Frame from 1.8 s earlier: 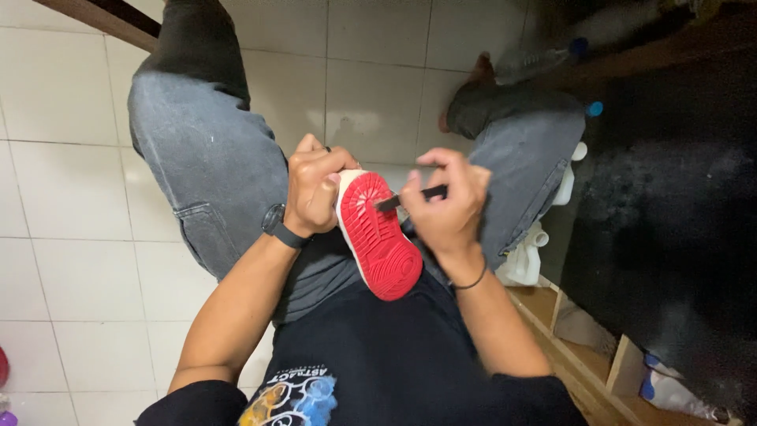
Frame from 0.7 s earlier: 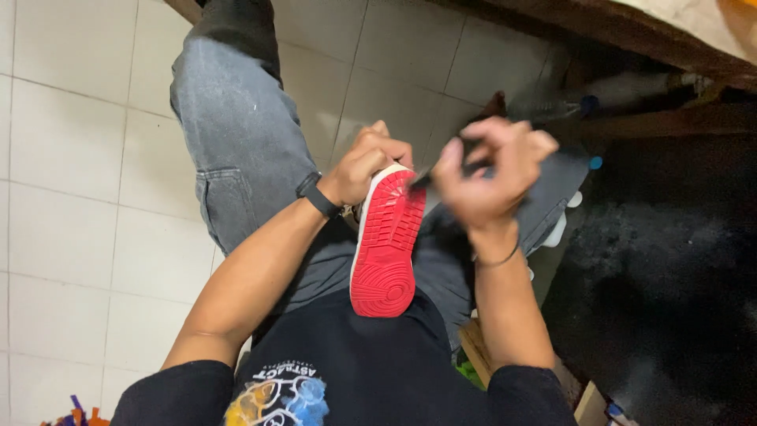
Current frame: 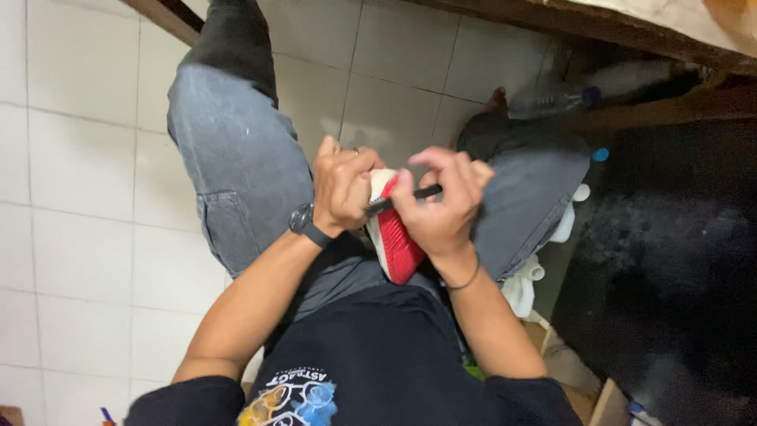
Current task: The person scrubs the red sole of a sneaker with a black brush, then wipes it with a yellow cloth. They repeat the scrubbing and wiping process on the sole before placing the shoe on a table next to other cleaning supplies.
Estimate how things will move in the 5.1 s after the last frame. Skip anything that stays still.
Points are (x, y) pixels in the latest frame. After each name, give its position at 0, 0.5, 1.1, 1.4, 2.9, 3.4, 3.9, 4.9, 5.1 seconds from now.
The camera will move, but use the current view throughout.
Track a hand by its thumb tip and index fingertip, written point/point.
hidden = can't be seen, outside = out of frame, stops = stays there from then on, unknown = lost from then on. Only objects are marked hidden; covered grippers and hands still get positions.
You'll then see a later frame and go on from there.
black brush with metal bristles: (420, 194) (452, 196) (447, 204) (454, 196) (437, 209) (443, 202) (438, 215) (438, 215) (441, 196)
left hand: (368, 175)/(379, 178) (365, 178)/(375, 187) (364, 178)/(379, 187) (362, 178)/(379, 185) (356, 184)/(371, 187) (364, 190)/(377, 191) (356, 189)/(369, 192) (363, 190)/(377, 190) (362, 187)/(376, 188)
right hand: (401, 174)/(411, 167) (443, 179)/(456, 174) (437, 183)/(446, 181) (444, 177)/(460, 168) (423, 187)/(430, 185) (428, 176)/(444, 174) (427, 197)/(431, 193) (426, 196)/(432, 193) (424, 174)/(438, 167)

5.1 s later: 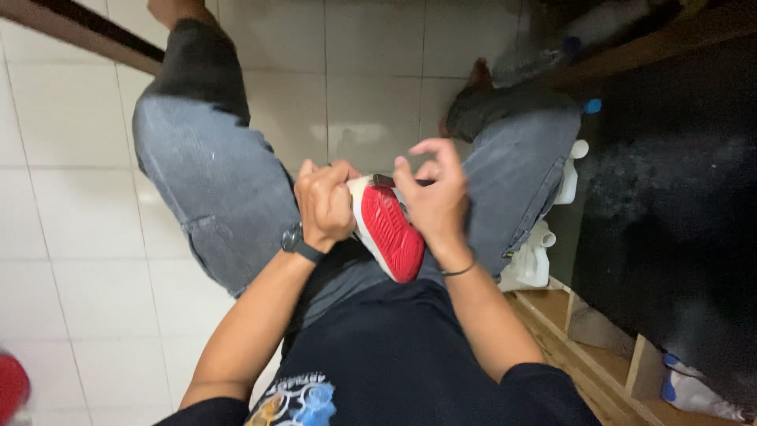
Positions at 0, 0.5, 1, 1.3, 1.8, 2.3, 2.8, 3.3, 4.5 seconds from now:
black brush with metal bristles: (422, 182) (428, 203) (422, 171) (420, 163) (422, 145) (411, 158) (404, 179) (429, 149) (406, 176)
right hand: (402, 163)/(414, 153) (415, 187)/(419, 180) (396, 163)/(400, 150) (396, 156)/(397, 144) (400, 135)/(403, 121) (388, 155)/(382, 141) (378, 173)/(377, 163) (415, 141)/(411, 121) (380, 169)/(380, 157)

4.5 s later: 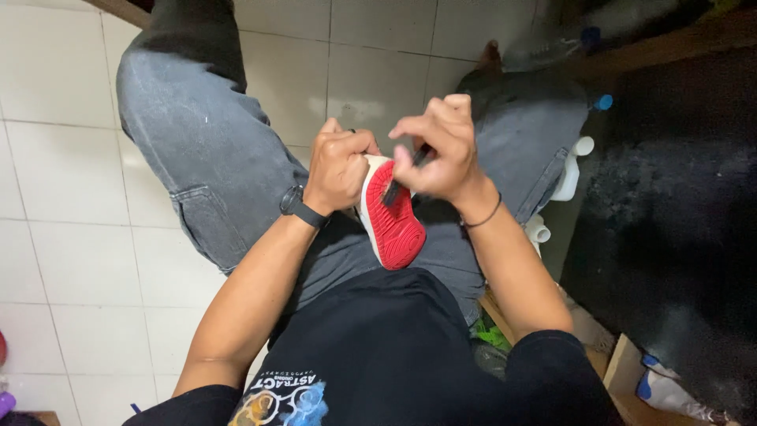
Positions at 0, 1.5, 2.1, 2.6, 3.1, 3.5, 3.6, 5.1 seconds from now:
black brush with metal bristles: (418, 159) (451, 156) (454, 150) (442, 151) (425, 185) (450, 163) (459, 165) (420, 181)
right hand: (391, 149)/(391, 136) (437, 143)/(444, 128) (435, 134)/(445, 120) (420, 140)/(423, 119) (410, 165)/(422, 150) (432, 149)/(437, 137) (443, 146)/(455, 131) (396, 168)/(399, 154)

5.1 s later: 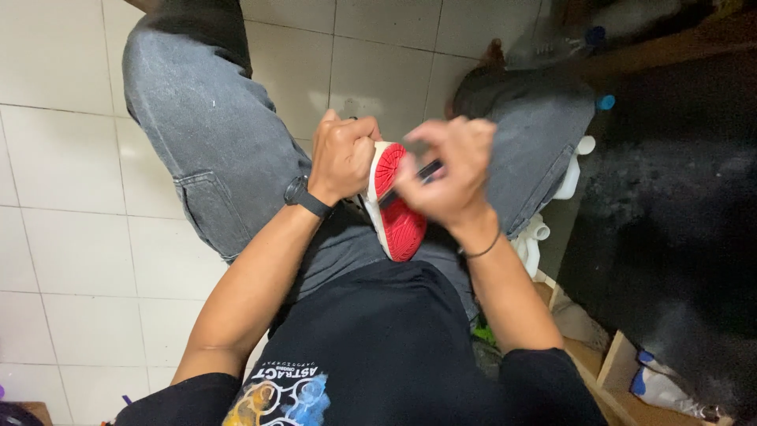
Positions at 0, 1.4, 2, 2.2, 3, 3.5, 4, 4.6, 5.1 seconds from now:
pink and white sneaker with red sole: (395, 206) (396, 202) (393, 201) (395, 200) (394, 201) (394, 200) (397, 189) (411, 184) (387, 192)
black brush with metal bristles: (426, 172) (438, 171) (431, 184) (458, 162) (444, 181) (465, 204) outside outside outside
yellow cloth: hidden hidden hidden hidden hidden hidden outside outside (409, 125)
left hand: (366, 142)/(376, 152) (364, 140)/(375, 151) (366, 141)/(377, 152) (362, 141)/(374, 151) (362, 143)/(375, 149) (360, 138)/(375, 145) (324, 111)/(346, 120) (340, 110)/(362, 109) (370, 118)/(378, 132)
right hand: (402, 159)/(406, 143) (415, 153)/(421, 138) (408, 170)/(417, 153) (440, 145)/(452, 129) (433, 161)/(439, 155) (452, 189)/(459, 183) outside outside (395, 114)/(408, 102)

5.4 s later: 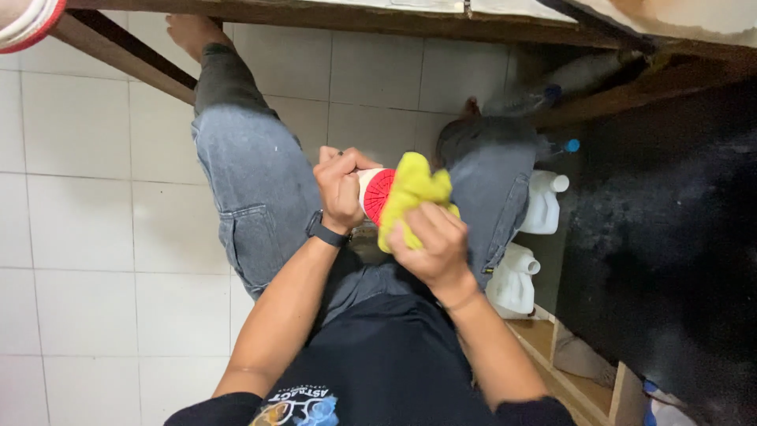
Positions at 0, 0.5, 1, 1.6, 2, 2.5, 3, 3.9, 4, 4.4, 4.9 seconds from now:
pink and white sneaker with red sole: (376, 207) (447, 239) (399, 222) (390, 216) (384, 207) (380, 212) (364, 234) (387, 237) (390, 201) (388, 177) (419, 155)
yellow cloth: (412, 195) (442, 188) (476, 221) (453, 231) (411, 242) (415, 238) (486, 271) (489, 206) (421, 246) (499, 154) outside
left hand: (357, 175)/(377, 178) (355, 179)/(378, 179) (355, 182)/(379, 177) (344, 168)/(367, 167) (347, 162)/(365, 164) (373, 183)/(379, 169) (258, 197)/(302, 185) (360, 259)/(315, 214) (349, 238)/(302, 199) (337, 199)/(298, 153) (360, 182)/(329, 113)
right hand: (397, 224)/(404, 228) (344, 164)/(356, 162) (488, 192)/(495, 187) (449, 232)/(446, 228) (395, 262)/(394, 245) (392, 257)/(398, 244) (488, 302)/(506, 264) (480, 234)/(498, 219) (376, 305)/(372, 292) (514, 145)/(509, 150) outside

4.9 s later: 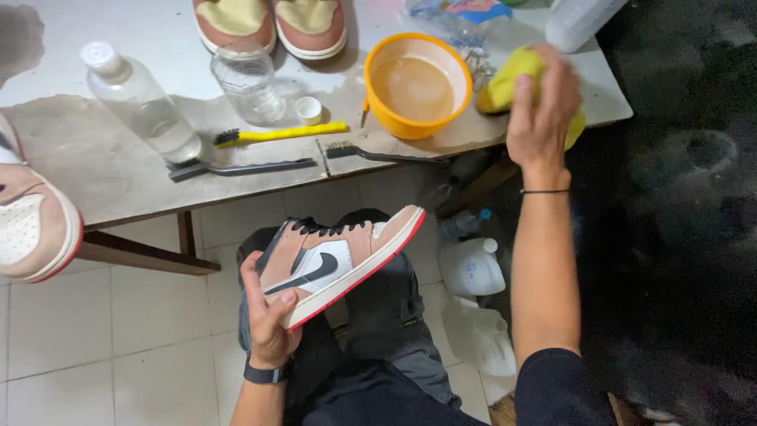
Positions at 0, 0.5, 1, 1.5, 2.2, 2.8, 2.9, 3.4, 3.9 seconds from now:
pink and white sneaker with red sole: (331, 263) (294, 276) (332, 252) (345, 239) (360, 235) (367, 235) (367, 238) (357, 240) (353, 240)
yellow cloth: (520, 85) (565, 115) stops
clear plastic bag with blue and pink label: (459, 17) (459, 17) outside outside outside outside outside outside outside
left hand: (290, 294)/(263, 253) (259, 303)/(231, 271) (295, 273)/(271, 241) (312, 261)/(286, 232) (325, 256)/(300, 227) (334, 258)/(306, 226) (332, 259)/(306, 227) (323, 263)/(295, 230) (319, 263)/(291, 232)
right hand: (525, 78)/(533, 52) (506, 36)/(493, 27) (483, 11)/outside outside/(432, 3) (445, 12)/outside (438, 17)/(444, 25) (443, 30)/outside (433, 21)/outside (419, 46)/(404, 1)

